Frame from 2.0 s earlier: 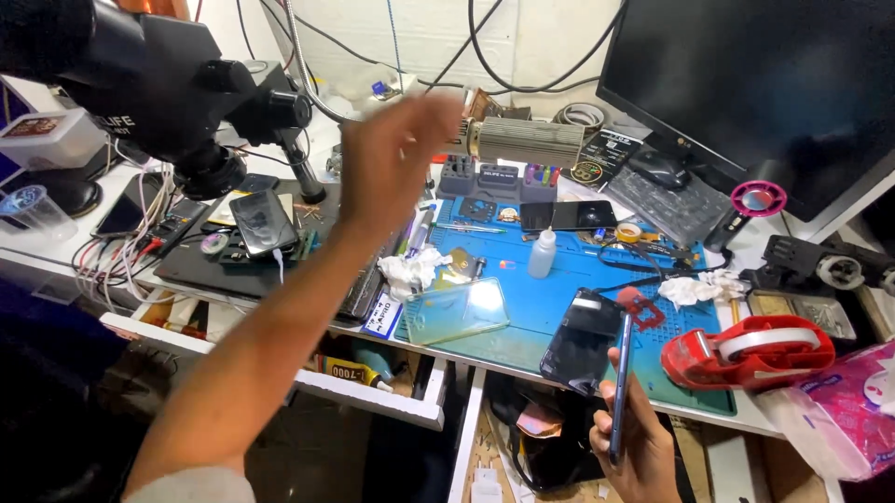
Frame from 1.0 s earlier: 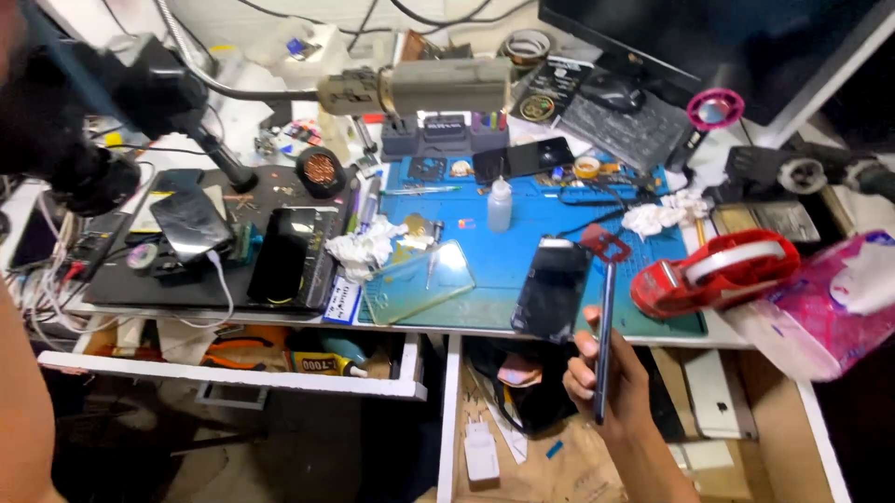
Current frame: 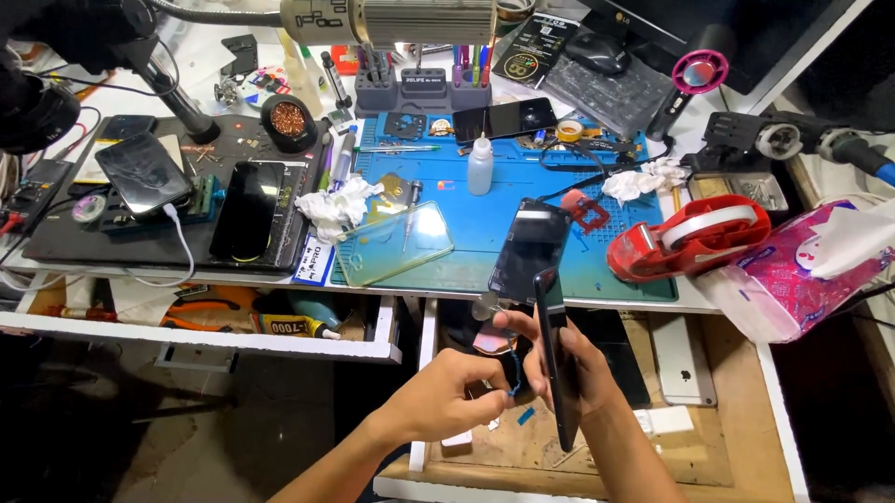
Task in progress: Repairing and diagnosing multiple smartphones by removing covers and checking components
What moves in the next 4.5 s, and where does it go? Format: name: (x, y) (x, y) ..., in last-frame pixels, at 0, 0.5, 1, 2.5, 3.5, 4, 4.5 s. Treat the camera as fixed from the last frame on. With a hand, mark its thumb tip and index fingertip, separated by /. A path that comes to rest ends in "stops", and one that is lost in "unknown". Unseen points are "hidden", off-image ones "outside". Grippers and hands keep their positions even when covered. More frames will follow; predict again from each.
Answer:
black smartphone: (557, 359) (558, 357) (558, 352) (549, 347) (564, 338) stops
SIM ejector pin on a blue cord: (513, 374) (489, 360) (509, 355) (491, 315) (504, 319) (534, 375) (533, 374)
left hand: (501, 397)/(495, 408) (482, 327)/(501, 300) (507, 343)/(514, 340) (503, 307)/(505, 284) (510, 284)/(511, 275) (555, 350)/(555, 348) (552, 343)/(549, 350)
right hand: (565, 330)/(529, 327) (564, 330)/(548, 334) (568, 327)/(554, 335) (552, 323)/(519, 298) (572, 312)/(537, 278) (578, 311)/(548, 285) (577, 310)/(546, 287)

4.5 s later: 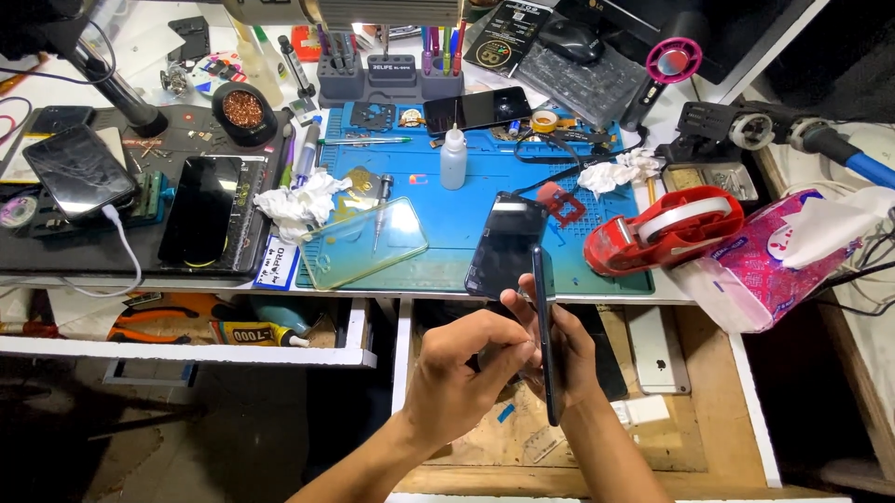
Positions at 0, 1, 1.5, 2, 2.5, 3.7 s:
black smartphone: (545, 335) (544, 323) (536, 316) (529, 314) (535, 312) (540, 309)
SIM ejector pin on a blue cord: (512, 380) (490, 368) (465, 365) hidden hidden hidden
left hand: (531, 347)/(528, 353) (477, 313)/(479, 324) (498, 307)/(503, 307) (496, 302)/(492, 313) (489, 300)/(492, 310) (467, 271)/(472, 288)
right hand: (555, 307)/(524, 284) (552, 300)/(522, 296) (538, 297)/(540, 284) (527, 288)/(532, 280) (534, 284)/(536, 276) (546, 288)/(541, 277)

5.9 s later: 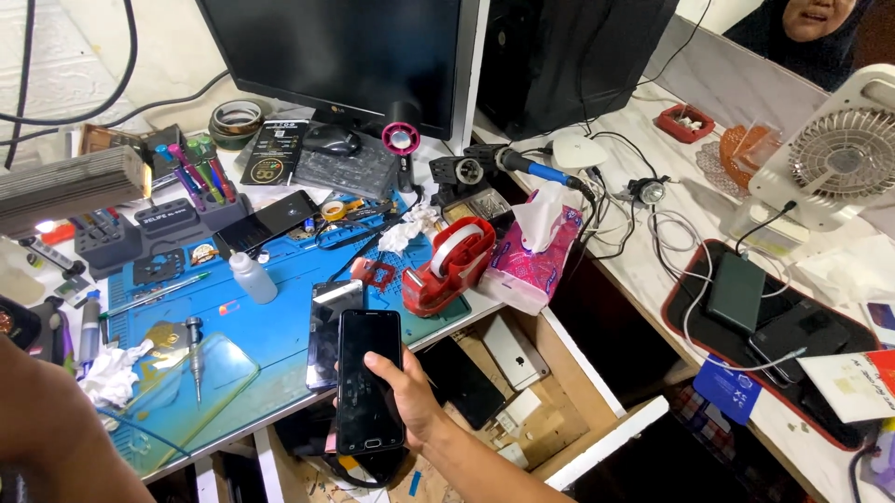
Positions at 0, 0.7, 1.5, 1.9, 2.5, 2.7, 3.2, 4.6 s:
black smartphone: (371, 380) (374, 381) (373, 382) (375, 380) (379, 373) (389, 367) (395, 365) (379, 414)
SIM ejector pin on a blue cord: hidden hidden hidden hidden (151, 400) (190, 398) (265, 394) (103, 448)
right hand: (366, 356)/(360, 339) (370, 356)/(363, 339) (370, 358)/(362, 343) (371, 355)/(362, 341) (376, 353)/(361, 345) (391, 350)/(367, 356) (398, 343)/(370, 355) (373, 390)/(339, 382)

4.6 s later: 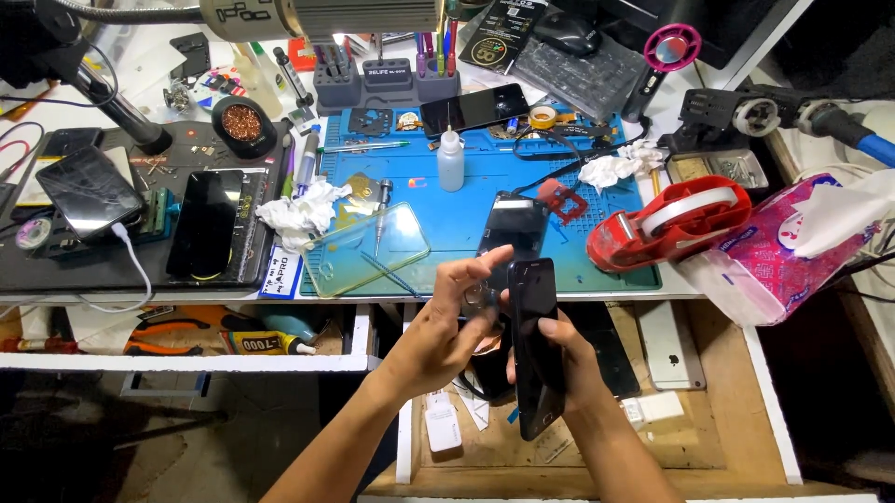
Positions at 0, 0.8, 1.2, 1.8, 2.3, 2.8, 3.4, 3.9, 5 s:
black smartphone: (536, 348) (526, 342) (521, 353) (559, 318) (555, 323) (536, 322) (528, 323) (536, 317) (542, 315)
left hand: (489, 315)/(490, 279) (473, 317)/(485, 277) (469, 311)/(481, 297) (469, 313)/(477, 307) (524, 388)/(496, 355) (481, 377)/(489, 345) (482, 368)/(485, 342) (490, 347)/(495, 344) (485, 340)/(485, 352)
right hand: (541, 324)/(504, 299) (527, 319)/(508, 326) (519, 327)/(502, 342) (570, 299)/(540, 265) (566, 298)/(535, 274) (542, 302)/(511, 272) (528, 303)/(512, 280) (535, 298)/(525, 277) (544, 298)/(528, 263)

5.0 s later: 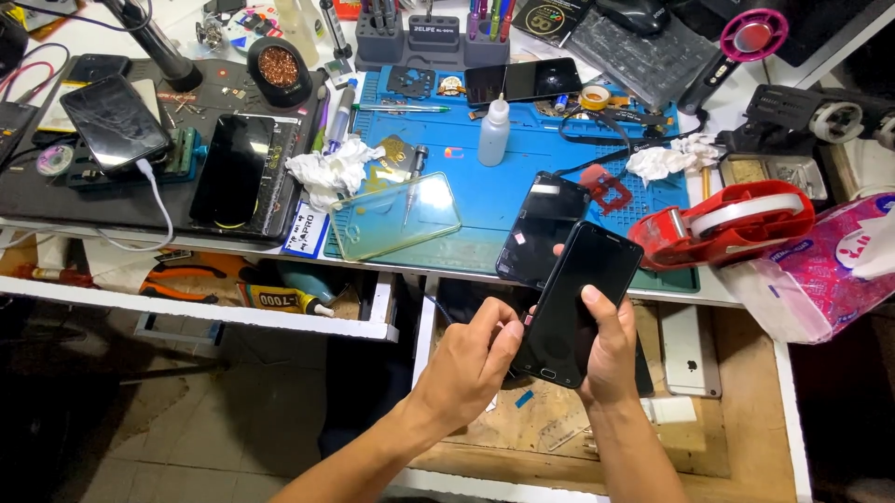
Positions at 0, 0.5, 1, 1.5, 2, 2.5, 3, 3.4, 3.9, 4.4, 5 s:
black smartphone: (578, 306) (577, 303) (573, 295) (579, 292) (563, 294) (563, 295) (575, 291) (583, 290) (730, 427) (593, 436) (593, 441)
left hand: (516, 325)/(512, 337) (521, 310)/(513, 333) (522, 292)/(508, 313) (520, 285)/(510, 305) (510, 277)/(499, 305) (513, 276)/(496, 304) (505, 267)/(506, 283) (486, 305)/(515, 269) (612, 395)/(648, 349) (610, 292)/(610, 333) (526, 237)/(505, 233)
right hand: (584, 289)/(568, 251) (584, 282)/(565, 251) (591, 296)/(546, 264) (589, 290)/(555, 255) (577, 285)/(533, 258) (577, 283)/(534, 258) (592, 283)/(547, 253) (605, 286)/(560, 251) (747, 427)/(718, 361) (615, 437)/(577, 379) (607, 448)/(565, 392)

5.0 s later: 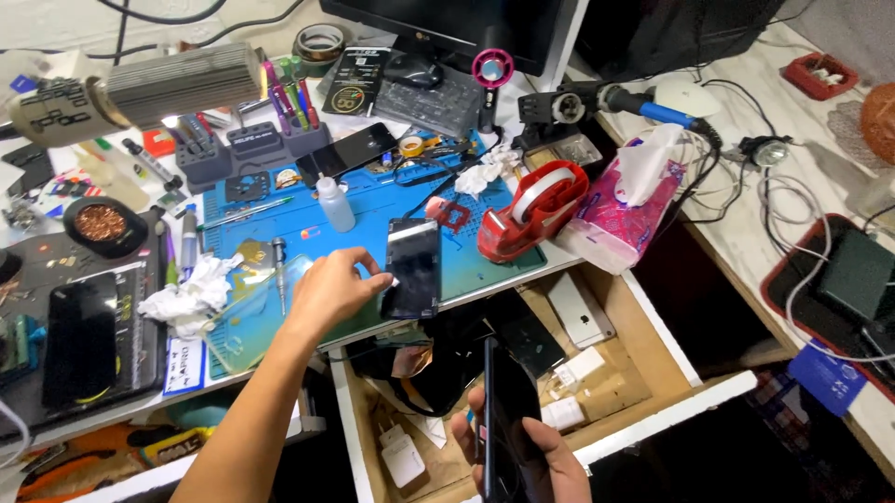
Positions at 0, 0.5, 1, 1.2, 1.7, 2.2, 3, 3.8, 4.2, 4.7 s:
black smartphone: (510, 423) (516, 410) (544, 399) (552, 395) (557, 395) (589, 388) (579, 398) (571, 397) (548, 386) (554, 385)
left hand: (391, 279)/(374, 283) (376, 266)/(370, 274) (379, 267)/(400, 264) (395, 276)/(411, 273) (416, 297)/(425, 286) (510, 383)/(510, 340) (512, 398)/(516, 399) (504, 387)/(494, 407) (480, 385)/(485, 394) (480, 388)/(482, 396)
right hand: (522, 424)/(475, 394) (533, 408)/(483, 380) (558, 385)/(512, 353) (568, 382)/(522, 344) (575, 384)/(531, 345) (608, 387)/(568, 343) (592, 404)/(549, 358) (581, 399)/(535, 362) (553, 386)/(508, 355) (558, 389)/(513, 359)

